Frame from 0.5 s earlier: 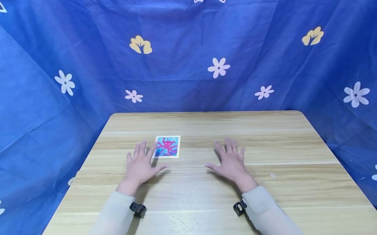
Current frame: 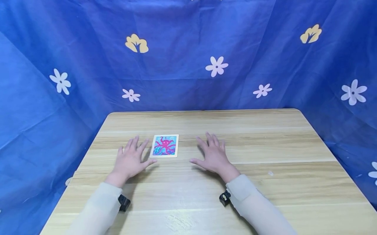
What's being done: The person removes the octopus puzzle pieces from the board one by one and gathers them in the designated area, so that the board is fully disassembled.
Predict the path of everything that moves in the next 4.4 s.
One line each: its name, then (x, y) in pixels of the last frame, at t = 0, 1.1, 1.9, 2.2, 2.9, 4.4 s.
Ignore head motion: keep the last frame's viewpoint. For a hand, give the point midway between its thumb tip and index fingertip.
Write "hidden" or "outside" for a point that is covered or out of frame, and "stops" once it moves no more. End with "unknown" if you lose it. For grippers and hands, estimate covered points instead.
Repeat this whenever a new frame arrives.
wooden octopus puzzle board: (165, 146) (165, 146) (165, 146) (165, 145) (171, 148) (195, 159)
blue and pink corner puzzle piece: (159, 139) (159, 139) (159, 139) (159, 139) (164, 141) (188, 152)
blue and pink edge puzzle piece: (166, 139) (166, 139) (166, 139) (166, 139) (171, 141) (195, 152)
light blue corner puzzle piece: (173, 139) (173, 139) (173, 139) (173, 139) (179, 141) (203, 151)
left hand: (141, 149) (138, 149) (141, 150) (141, 150) (147, 153) (172, 165)
right hand: (184, 148) (168, 148) (167, 149) (166, 149) (173, 151) (199, 163)

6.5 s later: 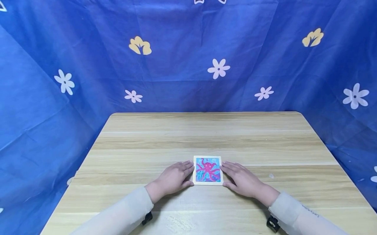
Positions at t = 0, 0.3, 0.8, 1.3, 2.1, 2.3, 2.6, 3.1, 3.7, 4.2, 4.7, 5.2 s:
right hand: (212, 176) (212, 175) (206, 166) (197, 160) (188, 162) (188, 163) (188, 164) (188, 164) (188, 164) (189, 162) (190, 162) (193, 157)

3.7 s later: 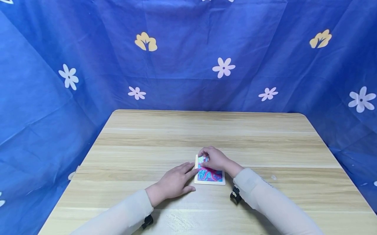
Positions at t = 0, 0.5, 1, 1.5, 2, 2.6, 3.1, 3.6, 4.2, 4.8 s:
blue and pink corner puzzle piece: (203, 159) (203, 159) (203, 159) (206, 155) (215, 155) (226, 155) (230, 155) stops
right hand: (190, 162) (191, 160) (192, 159) (196, 155) (205, 153) (216, 153) (220, 154) (221, 154) (221, 154) (218, 152)

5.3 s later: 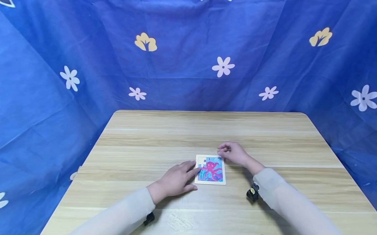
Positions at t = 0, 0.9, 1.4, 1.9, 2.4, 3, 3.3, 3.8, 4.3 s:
blue and pink edge puzzle piece: (210, 161) (210, 161) (210, 161) (209, 160) (209, 159) (209, 158) (209, 158) (211, 155) (220, 151)
right hand: (208, 152) (198, 156) (196, 160) (195, 162) (196, 162) (197, 160) (198, 159) (202, 155) (210, 150)

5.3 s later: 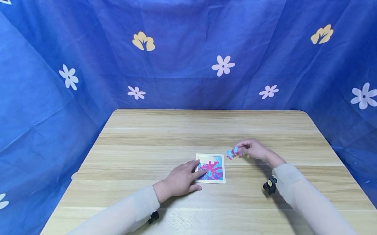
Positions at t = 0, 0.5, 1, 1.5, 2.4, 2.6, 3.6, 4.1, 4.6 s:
right hand: (227, 150) (232, 154) (233, 154) (233, 155) (221, 151) (218, 151) (207, 160) (207, 163) (207, 164)

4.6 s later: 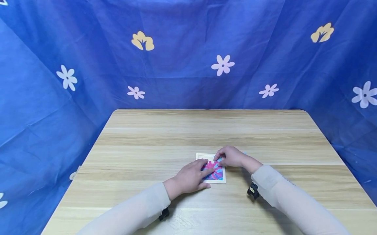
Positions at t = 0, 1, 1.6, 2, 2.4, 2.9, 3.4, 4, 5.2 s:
light blue corner puzzle piece: (219, 160) (218, 160) (220, 158) (226, 153) (232, 151) (241, 150) (250, 154) (258, 156) (259, 158)
right hand: (207, 164) (209, 159) (211, 157) (218, 152) (224, 149) (232, 148) (241, 152) (248, 155) (249, 153)

